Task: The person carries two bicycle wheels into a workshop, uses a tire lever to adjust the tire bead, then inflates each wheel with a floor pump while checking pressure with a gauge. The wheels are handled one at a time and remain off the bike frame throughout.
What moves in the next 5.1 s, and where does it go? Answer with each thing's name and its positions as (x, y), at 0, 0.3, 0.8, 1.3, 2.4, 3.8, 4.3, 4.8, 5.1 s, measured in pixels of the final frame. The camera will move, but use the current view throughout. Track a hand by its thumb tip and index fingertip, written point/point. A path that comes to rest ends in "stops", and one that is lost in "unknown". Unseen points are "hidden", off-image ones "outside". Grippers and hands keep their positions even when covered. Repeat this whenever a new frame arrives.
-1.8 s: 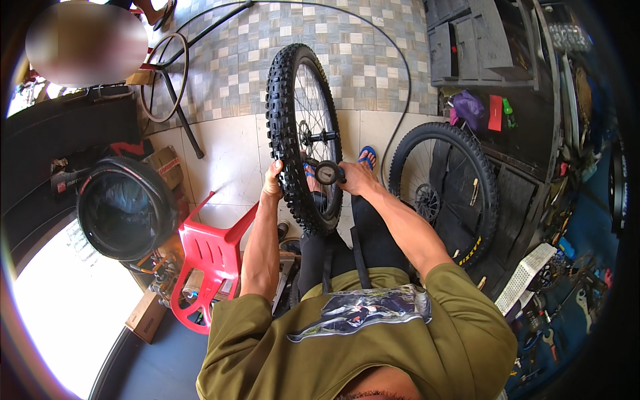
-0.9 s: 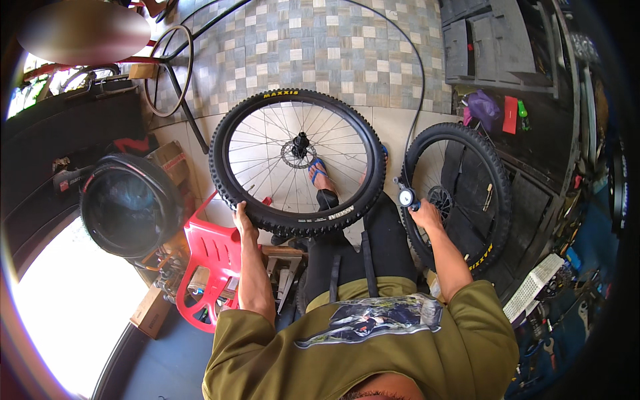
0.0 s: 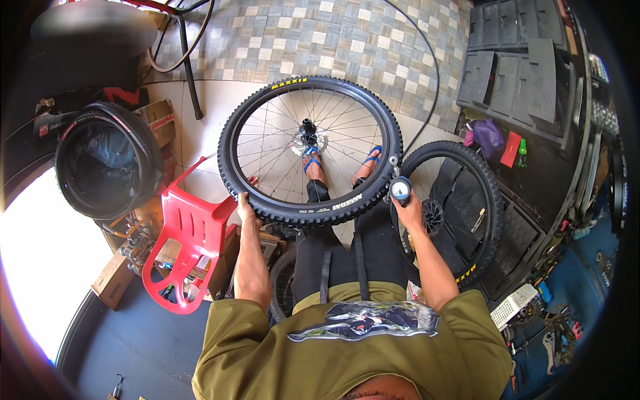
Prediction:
bicycle wheel with knobby black tire: (310, 147) (311, 147) (311, 147) (308, 146) (351, 101) (358, 158) stops
tire inflator with round gauge and hose: (400, 189) (386, 190) (385, 193) (380, 197) (387, 197) (381, 200) stops
left hand: (245, 190)/(252, 192) (244, 189)/(251, 191) (244, 189)/(251, 192) (245, 189)/(251, 191) (346, 104)/(322, 68) (359, 243)/(379, 215) (354, 244)/(369, 213) stops
right hand: (392, 197)/(402, 190) (379, 199)/(391, 193) (379, 201)/(391, 197) (377, 208)/(390, 199) (386, 210)/(397, 204) (384, 225)/(387, 211) stops

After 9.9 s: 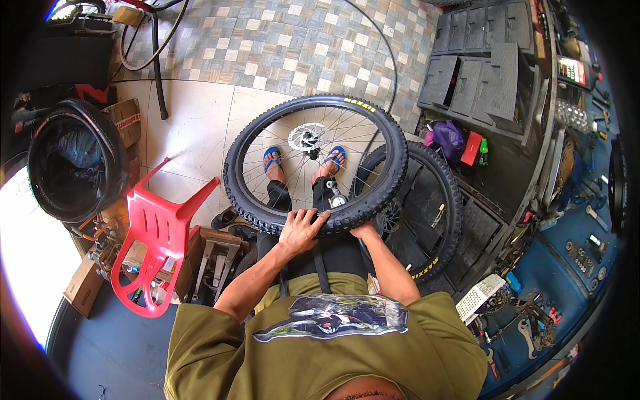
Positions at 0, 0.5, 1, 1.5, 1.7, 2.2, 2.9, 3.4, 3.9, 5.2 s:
bicycle wheel with knobby black tire: (315, 161) (319, 142) (296, 107) (281, 140) (279, 139) (278, 139) (275, 138) stops
tire inflator with round gauge and hose: (338, 201) (341, 204) (339, 192) (302, 165) (283, 163) (276, 158) stops
left hand: (313, 242)/(329, 212) (312, 209)/(317, 173) (286, 142)/(258, 131) (246, 166)/(219, 160) (214, 138)/(237, 144) (219, 141)/(245, 140) (217, 141)/(248, 126) stops
right hand: (343, 220)/(345, 206) (346, 221)/(355, 214) (345, 208)/(355, 196) (308, 180)/(319, 167) (291, 177)/(302, 166) (283, 173)/(290, 165) (284, 176)/(297, 166) (302, 175)/(301, 168) (300, 175)/(303, 167) (288, 174)/(299, 166)

